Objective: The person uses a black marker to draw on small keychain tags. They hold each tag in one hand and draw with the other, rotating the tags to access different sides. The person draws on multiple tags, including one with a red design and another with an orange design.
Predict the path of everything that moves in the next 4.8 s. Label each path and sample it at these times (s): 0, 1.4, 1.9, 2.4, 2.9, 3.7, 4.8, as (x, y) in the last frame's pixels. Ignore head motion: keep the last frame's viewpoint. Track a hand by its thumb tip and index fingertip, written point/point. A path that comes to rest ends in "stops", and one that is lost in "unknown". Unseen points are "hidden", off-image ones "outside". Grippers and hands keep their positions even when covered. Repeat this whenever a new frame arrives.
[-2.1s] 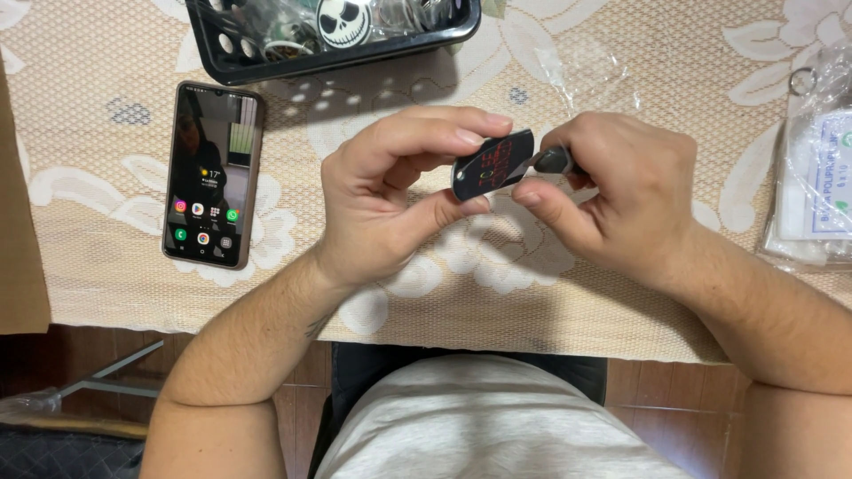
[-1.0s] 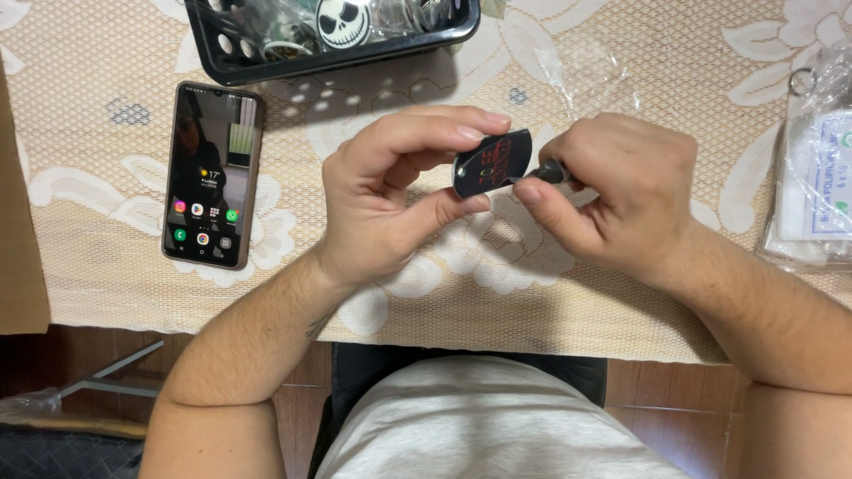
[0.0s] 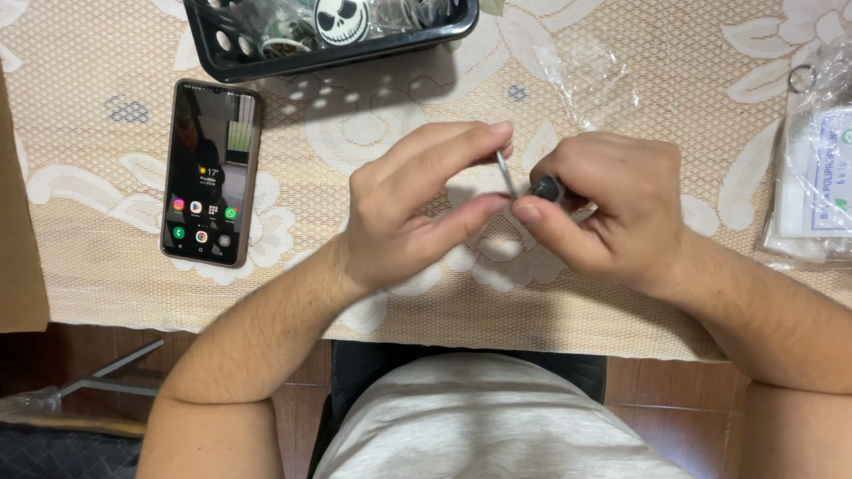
black keychain tag with red design: (506, 174) (513, 173) (509, 175) (489, 169) (445, 184) (431, 178) (447, 198)
black utility knife with red end: (550, 190) hidden hidden outside (616, 147) (562, 164) (532, 197)
left hand: (503, 195)/(495, 130) (513, 225)/(520, 127) (512, 222)/(519, 130) (491, 198)/(510, 127) (517, 204)/(510, 162) (499, 173)/(506, 145) (504, 187)/(512, 181)

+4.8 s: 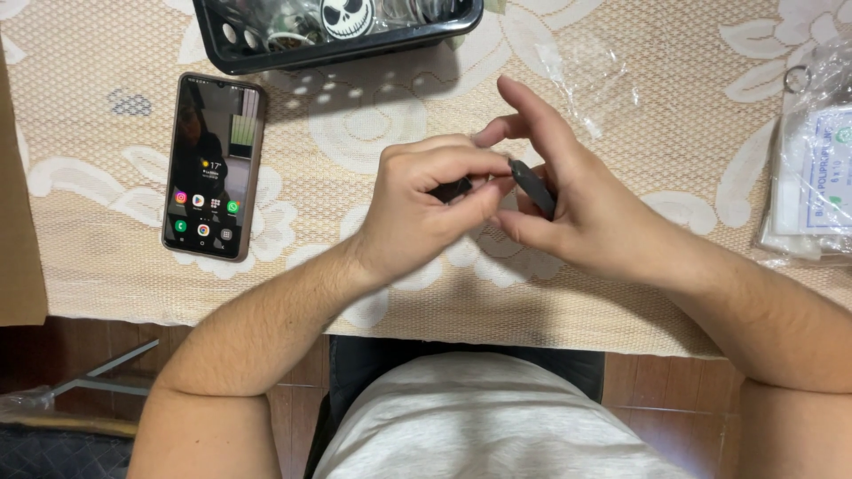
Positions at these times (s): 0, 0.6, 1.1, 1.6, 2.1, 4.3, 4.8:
black keychain tag with red design: (450, 189) (422, 155) (421, 151) (424, 153) (419, 144) (440, 131) (447, 131)
black utility knife with red end: (534, 189) (600, 170) (582, 178) (594, 166) (633, 144) hidden (797, 12)
left hand: (506, 178)/(515, 172) (486, 140)/(492, 120) (481, 133)/(480, 129) (480, 135)/(488, 130) (480, 128)/(478, 132) (477, 132)/(497, 104) (485, 129)/(506, 108)
right hand: (500, 214)/(499, 83) (532, 202)/(534, 64) (526, 189)/(513, 107) (526, 185)/(527, 81) (545, 160)/(536, 78) unknown

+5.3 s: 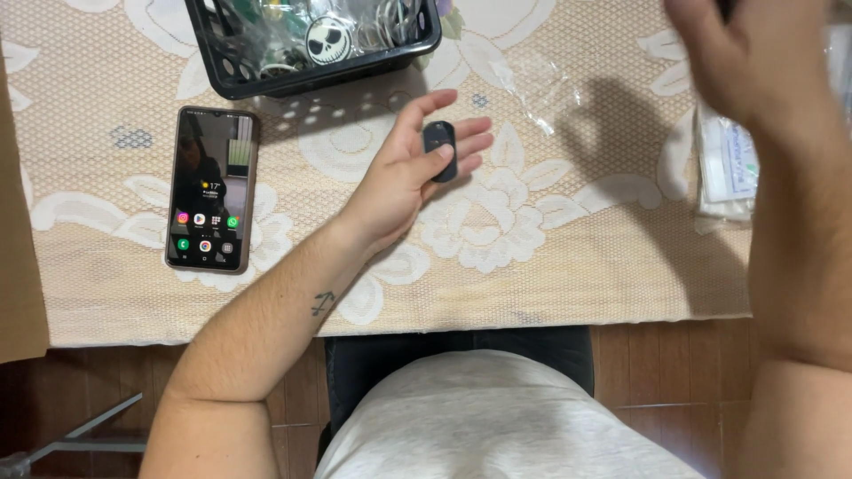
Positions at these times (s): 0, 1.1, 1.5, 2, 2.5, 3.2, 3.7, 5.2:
black keychain tag with red design: (439, 150) (467, 171) (441, 161) (442, 179) (451, 186) (600, 15) (610, 11) outside
black utility knife with red end: hidden (535, 183) (512, 189) (526, 191) (525, 196) (699, 83) (694, 79) (732, 38)
left hand: (448, 148)/(456, 101) (475, 206)/(461, 128) (446, 195)/(442, 127) (431, 211)/(451, 133) (447, 220)/(458, 146) (568, 84)/outside (580, 80)/outside (599, 48)/outside

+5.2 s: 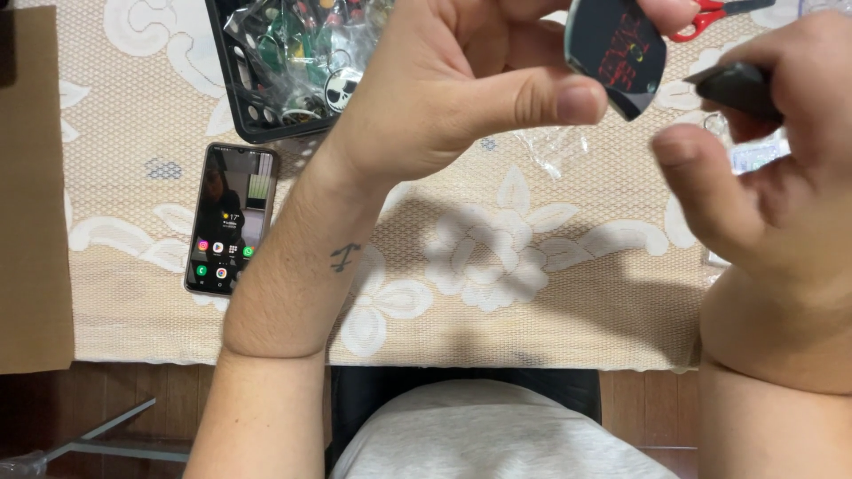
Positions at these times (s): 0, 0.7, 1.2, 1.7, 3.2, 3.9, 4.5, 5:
black keychain tag with red design: (616, 53) (629, 48) (632, 42) (634, 77) (631, 43) (599, 70) (617, 70) (607, 53)
black utility knife with red end: (740, 90) (720, 106) (730, 103) (745, 99) (728, 178) (730, 191) (825, 133) outside
clear protective film: hidden hidden hidden hidden (654, 164) (656, 175) (705, 102) (757, 89)
left hand: (605, 106)/(653, 18) (621, 122)/(647, 9) (633, 94)/(656, 11) (578, 131)/(641, 30) (598, 107)/(598, 33) (606, 104)/(588, 54) (627, 80)/(638, 56) (609, 64)/(622, 44)
right hand: (676, 132)/(718, 95) (654, 102)/(690, 119) (665, 91)/(686, 123) (676, 96)/(695, 116) (667, 181)/(700, 187) (667, 191)/(705, 195) (743, 120)/(765, 150) (799, 116)/(802, 130)

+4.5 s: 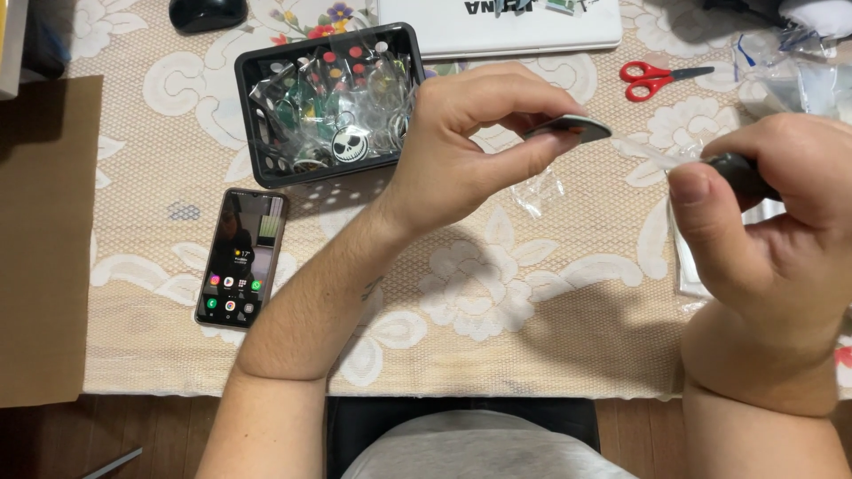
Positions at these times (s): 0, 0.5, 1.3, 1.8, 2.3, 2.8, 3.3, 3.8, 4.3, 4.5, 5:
black keychain tag with red design: (570, 128) (563, 115) (561, 99) (563, 99) (564, 104) (508, 121) (527, 177) (500, 134) (508, 129) (503, 113) (513, 124)
black utility knife with red end: (743, 176) (779, 174) (761, 57) (779, 26) (827, 59) (760, 124) (706, 196) (831, 140) (691, 178) (707, 172) (663, 204)
clear protective film: (648, 152) (690, 141) hidden hidden hidden hidden (599, 163) (595, 154) (591, 144) (588, 139) (577, 132)
left hand: (579, 135)/(584, 118) (566, 123)/(573, 108) (561, 106)/(559, 88) (564, 107)/(562, 89) (565, 110)/(562, 94) (579, 129)/(561, 112) (595, 168)/(600, 162) (565, 120)/(563, 121) (577, 121)/(564, 126) (585, 132)/(535, 137) (582, 124)/(540, 136)
right hand: (677, 166)/(702, 190) (722, 163)/(732, 174) (673, 43)/(725, 60) (745, 24)/(755, 26) (747, 30)/(740, 50) (635, 125)/(643, 113) (598, 175)/(600, 167) (695, 89)/(725, 91) (588, 140)/(610, 143) (587, 140)/(611, 142) (561, 156)/(586, 137)

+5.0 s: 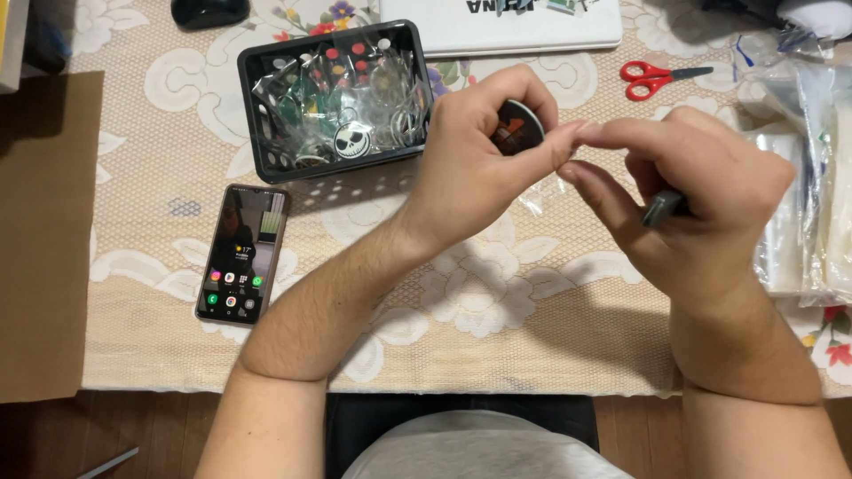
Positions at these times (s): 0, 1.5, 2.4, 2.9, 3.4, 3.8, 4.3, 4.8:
black keychain tag with red design: (518, 128) (515, 130) (503, 114) (520, 115) (509, 93) (506, 94) (509, 90) (517, 83)
black utility knife with red end: (666, 208) hidden (730, 97) (685, 139) (721, 57) (710, 53) (724, 69) (714, 85)
clear protective film: (580, 136) (596, 111) hidden hidden hidden hidden hidden hidden
left hand: (586, 128)/(545, 140) (576, 130)/(554, 137) (577, 106)/(550, 117) (601, 115)/(565, 117) (588, 88)/(562, 94) (591, 90)/(565, 97) (588, 89)/(565, 100) (573, 86)/(564, 79)

